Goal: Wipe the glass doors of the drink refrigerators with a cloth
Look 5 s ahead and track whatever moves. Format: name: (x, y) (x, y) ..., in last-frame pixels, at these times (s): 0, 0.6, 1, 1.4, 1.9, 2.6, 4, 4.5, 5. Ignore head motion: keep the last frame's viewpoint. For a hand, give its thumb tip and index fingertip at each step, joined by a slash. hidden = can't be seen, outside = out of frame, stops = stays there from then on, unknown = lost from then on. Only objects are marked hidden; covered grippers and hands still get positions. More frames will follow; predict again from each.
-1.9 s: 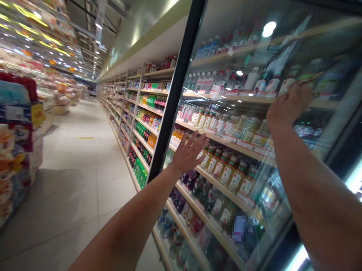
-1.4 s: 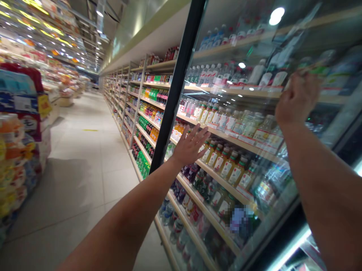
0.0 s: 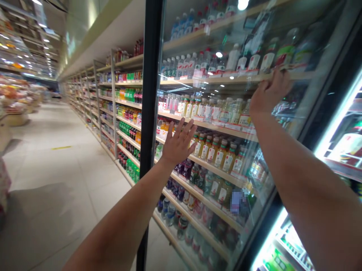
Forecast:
beige wiping cloth: (281, 72) (230, 57) (222, 45) (212, 47) (228, 59) (225, 71) (239, 82) (245, 82) (256, 86)
black-framed glass refrigerator door: (227, 122) (223, 123) (222, 124) (221, 124) (222, 123) (220, 123) (224, 130) stops
right hand: (263, 82)/(270, 67) (220, 79)/(218, 63) (216, 69)/(212, 53) (203, 73)/(196, 61) (216, 82)/(211, 71) (222, 89)/(214, 80) (233, 102)/(226, 90) (238, 103)/(233, 89) (243, 104)/(240, 89)

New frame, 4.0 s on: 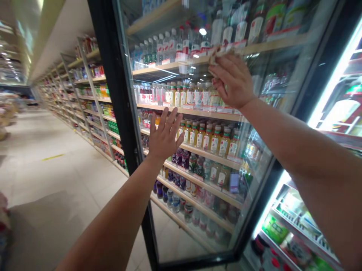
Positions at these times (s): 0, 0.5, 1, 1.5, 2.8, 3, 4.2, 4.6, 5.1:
beige wiping cloth: (222, 53) (229, 54) (242, 57) (246, 58) (250, 9) (266, 15) (270, 29) (241, 36) (250, 43)
left hand: (184, 133)/(184, 113) (179, 131)/(185, 114) (178, 131)/(185, 115) (178, 132)/(186, 115) (173, 131)/(183, 117) stops
right hand: (218, 81)/(209, 67) (224, 81)/(217, 65) (230, 81)/(225, 64) (233, 83)/(228, 67) (238, 44)/(232, 25) (247, 41)/(245, 24) (250, 48)/(253, 29) (229, 60)/(227, 43) (232, 67)/(233, 51)

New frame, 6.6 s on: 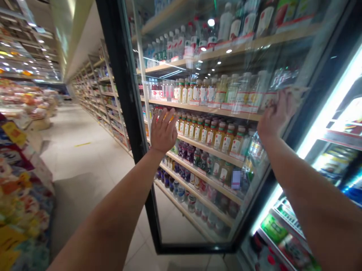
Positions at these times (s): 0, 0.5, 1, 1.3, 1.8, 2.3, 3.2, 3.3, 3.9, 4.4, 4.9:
beige wiping cloth: (287, 95) (272, 138) (269, 131) (272, 116) (267, 125) (238, 125) (194, 125) (191, 127) (160, 140) (208, 125) (238, 126)
left hand: (174, 128)/(179, 115) (173, 130)/(179, 116) (173, 130)/(175, 118) (173, 131)/(175, 118) (171, 172)/(175, 161) (170, 169)/(174, 158) (169, 168)/(173, 156) (169, 167)/(174, 156) (170, 167)/(173, 157) (171, 172)/(174, 160) (172, 173)/(174, 161)
right hand: (272, 108)/(278, 92) (259, 142)/(266, 129) (263, 141)/(261, 129) (262, 128)/(259, 115) (256, 136)/(254, 124) (230, 141)/(222, 130) (192, 144)/(180, 135) (188, 143)/(177, 133) (163, 150)/(151, 146) (205, 141)/(193, 133) (231, 142)/(223, 132)

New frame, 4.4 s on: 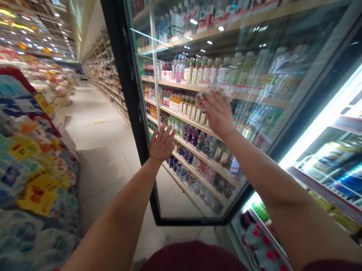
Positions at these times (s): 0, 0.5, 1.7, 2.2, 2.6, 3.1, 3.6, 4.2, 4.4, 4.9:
beige wiping cloth: (210, 97) (240, 101) (281, 116) (293, 112) (281, 110) (244, 98) (205, 99) (176, 117) (180, 97) (182, 48)
right hand: (206, 114)/(196, 105) (231, 118)/(224, 107) (267, 122)/(275, 110) (278, 120)/(287, 108) (266, 117)/(275, 104) (235, 114)/(235, 97) (204, 116)/(194, 105) (179, 126)/(168, 119) (179, 116)/(167, 106) (181, 77)/(166, 61)

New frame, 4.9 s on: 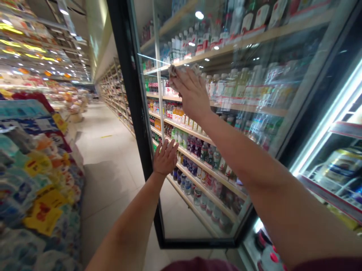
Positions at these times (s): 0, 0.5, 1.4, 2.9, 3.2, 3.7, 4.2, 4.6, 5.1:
beige wiping cloth: (182, 72) (198, 96) (237, 109) (277, 90) (269, 90) (294, 76) (258, 69) (224, 88) (209, 119)
right hand: (182, 96)/(168, 84) (199, 107)/(186, 96) (235, 118)/(226, 108) (263, 105)/(266, 86) (260, 104)/(263, 85) (280, 89)/(286, 73) (247, 89)/(247, 72) (219, 107)/(210, 92) (205, 132)/(195, 125)

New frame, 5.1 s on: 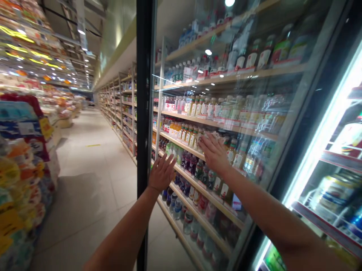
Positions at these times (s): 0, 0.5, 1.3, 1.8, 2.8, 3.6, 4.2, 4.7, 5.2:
beige wiping cloth: (209, 139) (197, 149) (201, 132) (230, 91) (232, 70) (223, 70) (226, 65) (239, 73) (227, 82)
black-framed glass refrigerator door: (225, 134) (219, 128) (209, 121) (210, 117) (211, 120) stops
left hand: (172, 169)/(177, 159) (170, 170)/(176, 160) (175, 119)/(172, 99) stops
right hand: (205, 152)/(196, 143) (196, 161)/(187, 153) (200, 145)/(190, 135) (226, 109)/(224, 91) (229, 91)/(226, 73) (219, 88)/(217, 71) (219, 83)/(215, 67) (226, 89)/(222, 72) (220, 96)/(216, 82)

